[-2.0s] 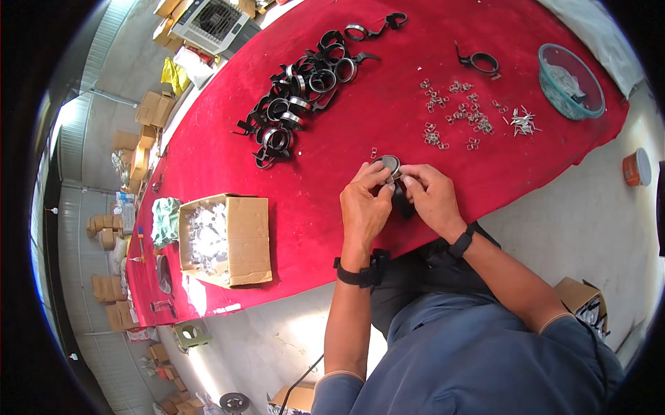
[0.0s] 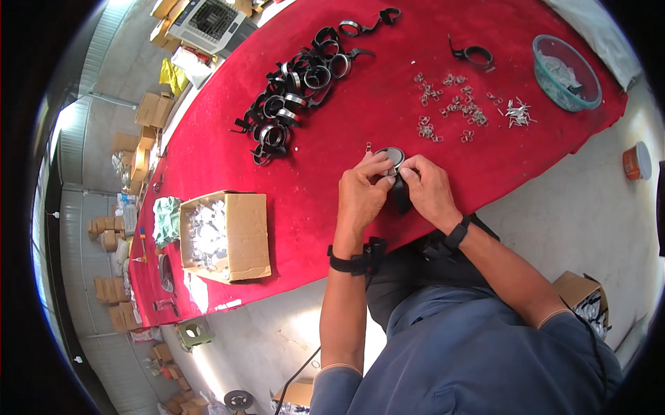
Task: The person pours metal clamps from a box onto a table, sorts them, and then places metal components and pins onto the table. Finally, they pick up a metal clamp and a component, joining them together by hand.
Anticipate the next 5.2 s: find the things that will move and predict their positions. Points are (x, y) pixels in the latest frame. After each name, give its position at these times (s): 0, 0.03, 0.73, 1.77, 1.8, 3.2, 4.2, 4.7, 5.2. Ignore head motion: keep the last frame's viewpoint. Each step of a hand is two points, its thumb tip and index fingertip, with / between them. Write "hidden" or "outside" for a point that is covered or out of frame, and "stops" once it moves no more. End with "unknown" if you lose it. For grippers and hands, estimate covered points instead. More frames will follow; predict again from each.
left hand: (389, 180)/(389, 159) (388, 180)/(389, 160) (387, 179)/(388, 161) (385, 183)/(386, 165) (386, 183)/(386, 165) (388, 179)/(386, 161) (397, 198)/(382, 171) stops
right hand: (405, 170)/(408, 169) (405, 170)/(408, 169) (406, 170)/(408, 170) (403, 172)/(403, 170) (403, 172)/(403, 169) (408, 181)/(401, 171) (581, 64)/(577, 54) (573, 86)/(572, 84) (575, 88)/(570, 81)

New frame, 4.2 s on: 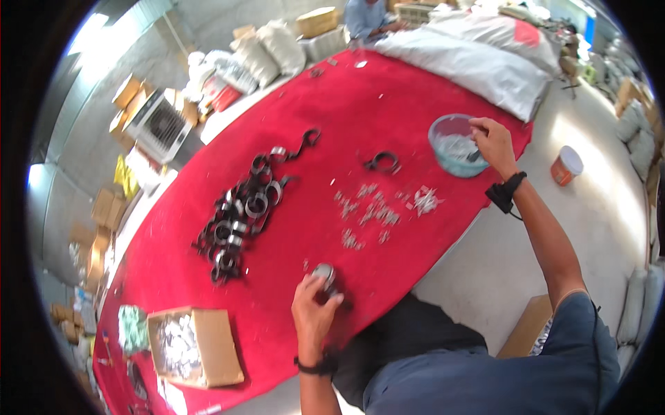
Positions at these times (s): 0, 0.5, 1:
right hand: (476, 130)/(472, 122) (479, 147)/(478, 145) (481, 149)/(476, 144)

